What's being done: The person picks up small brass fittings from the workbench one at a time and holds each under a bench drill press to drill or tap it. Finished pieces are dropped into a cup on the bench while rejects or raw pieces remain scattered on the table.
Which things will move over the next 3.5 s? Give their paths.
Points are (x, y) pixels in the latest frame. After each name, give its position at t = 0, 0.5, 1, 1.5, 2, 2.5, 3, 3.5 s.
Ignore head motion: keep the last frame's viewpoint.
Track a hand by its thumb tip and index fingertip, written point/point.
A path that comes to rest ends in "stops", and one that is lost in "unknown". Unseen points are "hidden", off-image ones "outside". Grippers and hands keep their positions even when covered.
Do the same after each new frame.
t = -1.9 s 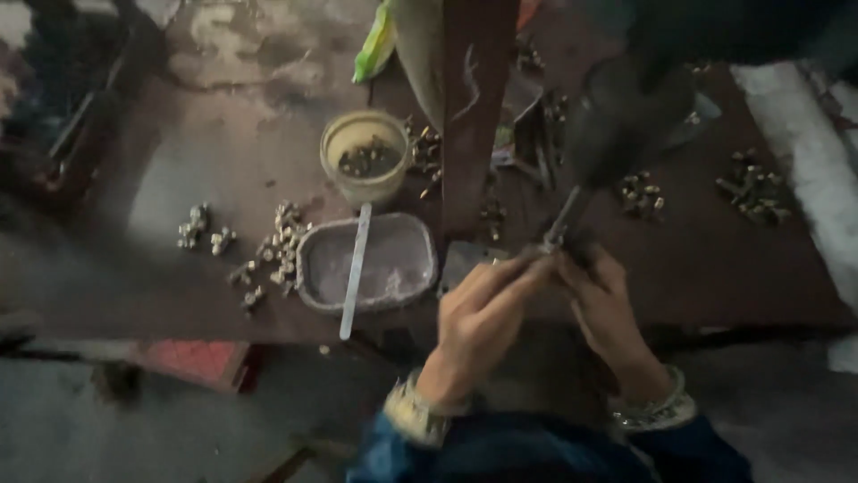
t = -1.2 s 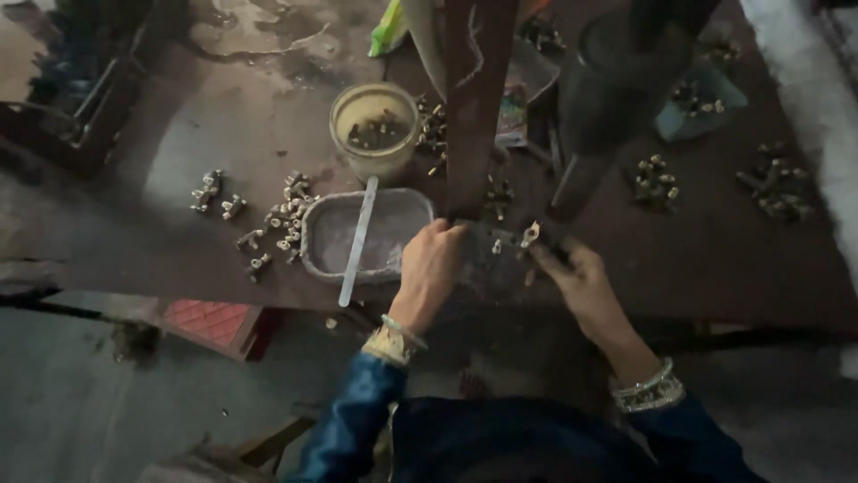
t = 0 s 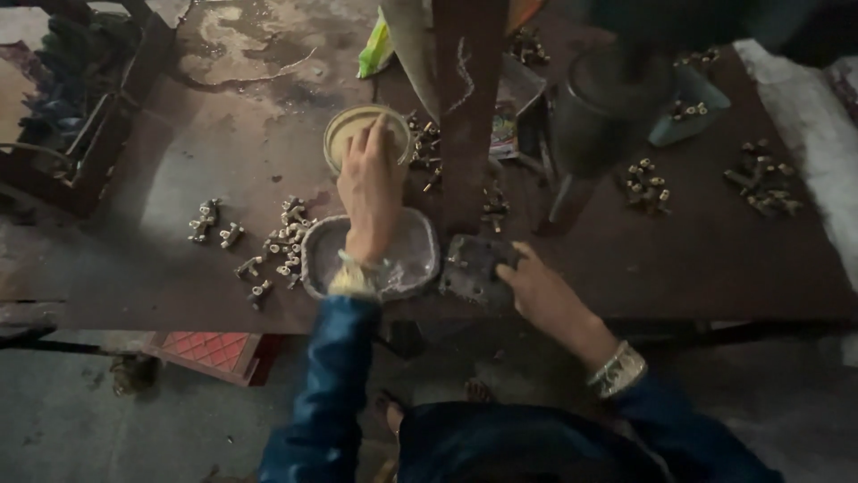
small brass tee fitting: (510, 255) (528, 248) (549, 229) (538, 228) (528, 204) (509, 215) (541, 217) (549, 221)
left hand: (396, 153)/(382, 113) (534, 266)/(529, 229) (548, 251)/(543, 215) (547, 251)/(537, 213) (552, 249)/(542, 208) (530, 250)/(519, 221) (462, 280)/(448, 253) (304, 320)/(289, 308)
right hand: (520, 287)/(497, 270) (536, 271)/(528, 252) (550, 253)/(542, 243) (549, 234)/(536, 231) (538, 231)/(526, 223) (498, 232)/(502, 196) (514, 223)/(527, 206) (515, 207)/(532, 223)

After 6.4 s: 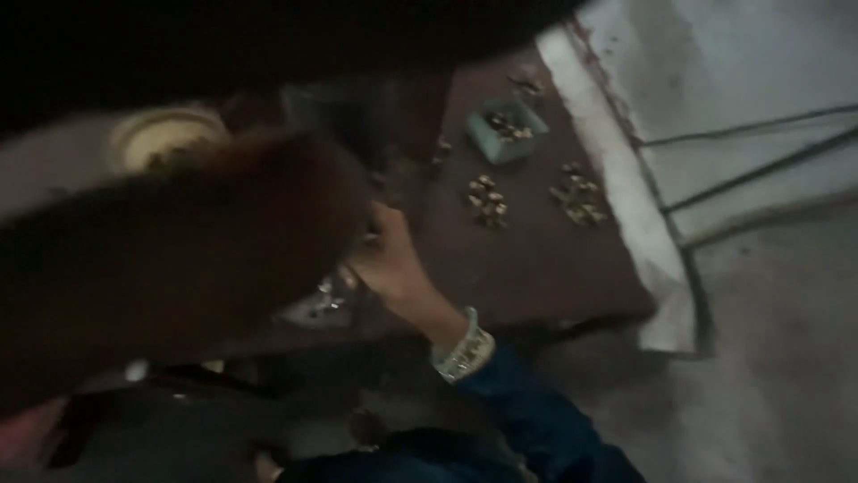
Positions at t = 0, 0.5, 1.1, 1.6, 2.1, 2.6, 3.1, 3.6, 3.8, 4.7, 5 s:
right hand: (338, 244)/(330, 209) (354, 247)/(347, 219) (326, 227)/(323, 226) (333, 217)/(341, 228) (337, 231)/(335, 224) (354, 233)/(355, 234) (350, 237)/(355, 231) (346, 226)/(357, 235) (343, 226)/(374, 241) (358, 213)/(366, 218) (348, 227)/(372, 246)

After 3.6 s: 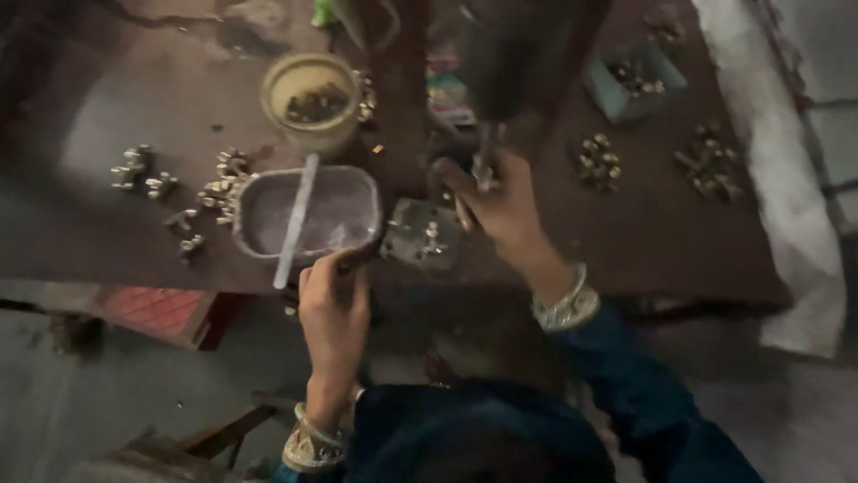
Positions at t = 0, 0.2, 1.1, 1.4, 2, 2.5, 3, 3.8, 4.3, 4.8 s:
small brass tee fitting: (181, 220) (181, 220) (176, 222) (170, 213) (446, 251) (441, 232) stops
small brass plug pin: hidden hidden hidden hidden hidden hidden hidden hidden (396, 245) (426, 255)
left hand: (361, 268)/(351, 250) (266, 274)/(252, 255) (175, 230)/(163, 215) (176, 227)/(167, 211) (449, 262)/(442, 234) (438, 258)/(439, 226) (485, 247)/(489, 237) (364, 213)/(356, 204) (388, 259)/(385, 244) (429, 265)/(420, 253)
right hand: (441, 168)/(451, 178) (439, 167)/(468, 186) (454, 156)/(461, 162) (444, 169)/(466, 191) (428, 190)/(455, 203) (441, 191)/(451, 198) (440, 190)/(441, 184) (445, 159)/(454, 172) (437, 172)/(443, 175) (439, 174)/(448, 175)

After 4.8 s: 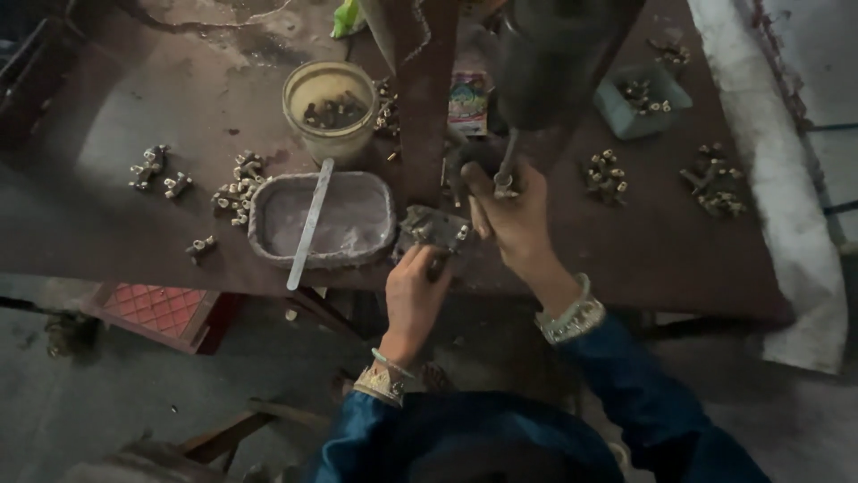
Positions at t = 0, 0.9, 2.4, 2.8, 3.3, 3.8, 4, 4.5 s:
small brass tee fitting: (504, 185) (501, 186) (463, 217) hidden hidden hidden hidden hidden
small brass tee fitting: (460, 237) (460, 237) hidden (475, 229) (505, 176) (508, 178) (503, 176) (502, 190)
left hand: (446, 264)/(438, 251) (248, 199)/(243, 182) (460, 234)/(456, 206) (332, 129)/(318, 96) (509, 190)/(477, 152) (506, 192)/(461, 142) (498, 190)/(458, 134) (179, 189)/(162, 178)
right hand: (467, 172)/(474, 174) (468, 166)/(475, 172) (454, 244)/(464, 219) (474, 250)/(469, 233) (509, 205)/(504, 188) (506, 205)/(501, 192) (505, 207)/(501, 199) (507, 197)/(497, 191)

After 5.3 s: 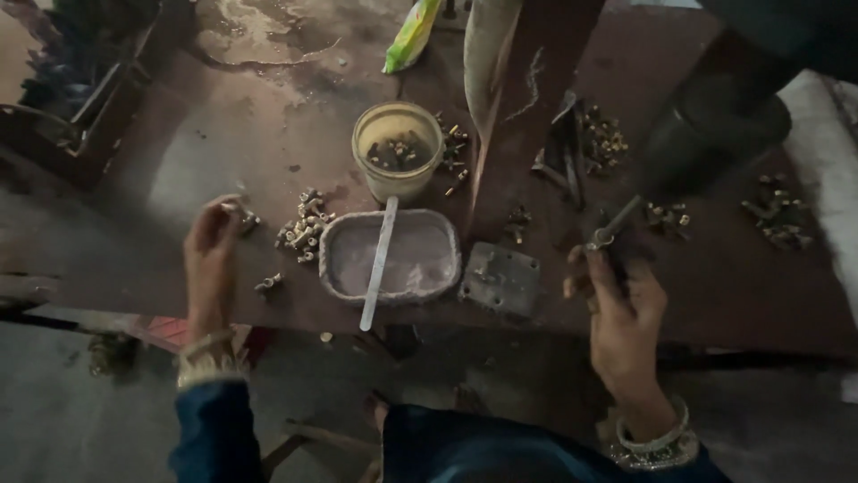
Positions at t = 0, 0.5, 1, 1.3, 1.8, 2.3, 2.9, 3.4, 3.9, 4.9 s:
small brass tee fitting: (599, 240) (590, 243) (595, 237) (596, 239) (578, 240) (594, 236) (598, 235) (594, 240) (596, 242) (591, 247)
small brass tee fitting: (232, 204) (525, 313) (554, 287) (554, 281) (517, 282) (517, 282) (517, 282) (517, 282) (517, 282) hidden
small brass plug pin: hidden hidden hidden (625, 294) hidden hidden hidden (494, 292) (526, 305) hidden
left hand: (243, 214)/(240, 199) (511, 317)/(514, 304) (535, 305)/(547, 278) (540, 309)/(554, 287) (576, 280)/(574, 273) (430, 253)/(435, 247) (429, 259)/(437, 253) (479, 304)/(476, 292) (517, 313)/(512, 298) (588, 276)/(626, 251)
right hand: (596, 254)/(586, 252) (597, 256)/(578, 254) (606, 249)/(586, 244) (608, 254)/(587, 245) (595, 260)/(576, 245) (603, 252)/(586, 243) (591, 269)/(573, 250) (590, 266)/(581, 252) (601, 257)/(592, 251) (583, 266)/(571, 250)

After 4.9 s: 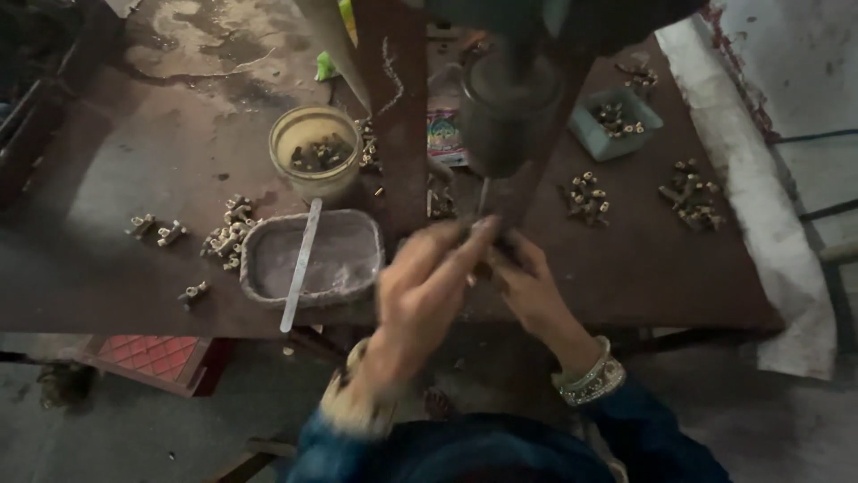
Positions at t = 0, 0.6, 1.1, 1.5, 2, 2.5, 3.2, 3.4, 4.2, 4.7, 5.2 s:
small brass tee fitting: (480, 228) (379, 190) hidden hidden hidden hidden hidden hidden hidden hidden hidden
small brass tee fitting: hidden (453, 266) (473, 243) (486, 219) (484, 220) (487, 225) (478, 227) (479, 221) (495, 226) (485, 239) (485, 222)
small brass tee fitting: (170, 233) (170, 233) (170, 233) (170, 233) (170, 233) (180, 228) (449, 302) (444, 271) (434, 277) stops
left hand: (464, 253)/(487, 224) (373, 211)/(372, 181) (479, 257)/(472, 221) (451, 237)/(413, 198) (179, 258)/(159, 245) (191, 240)/(178, 231) (438, 305)/(443, 293) (443, 291)/(439, 263) (547, 313)/(561, 293) (481, 328)/(484, 318) (367, 255)/(370, 250)
right hand: (488, 248)/(477, 235) (470, 281)/(481, 276) (486, 266)/(478, 249) (489, 250)/(495, 251) (486, 235)/(475, 240) (490, 238)/(483, 235) (489, 236)/(472, 233) (491, 232)/(473, 230) (505, 237)/(486, 228) (493, 254)/(482, 249) (492, 234)/(484, 238)

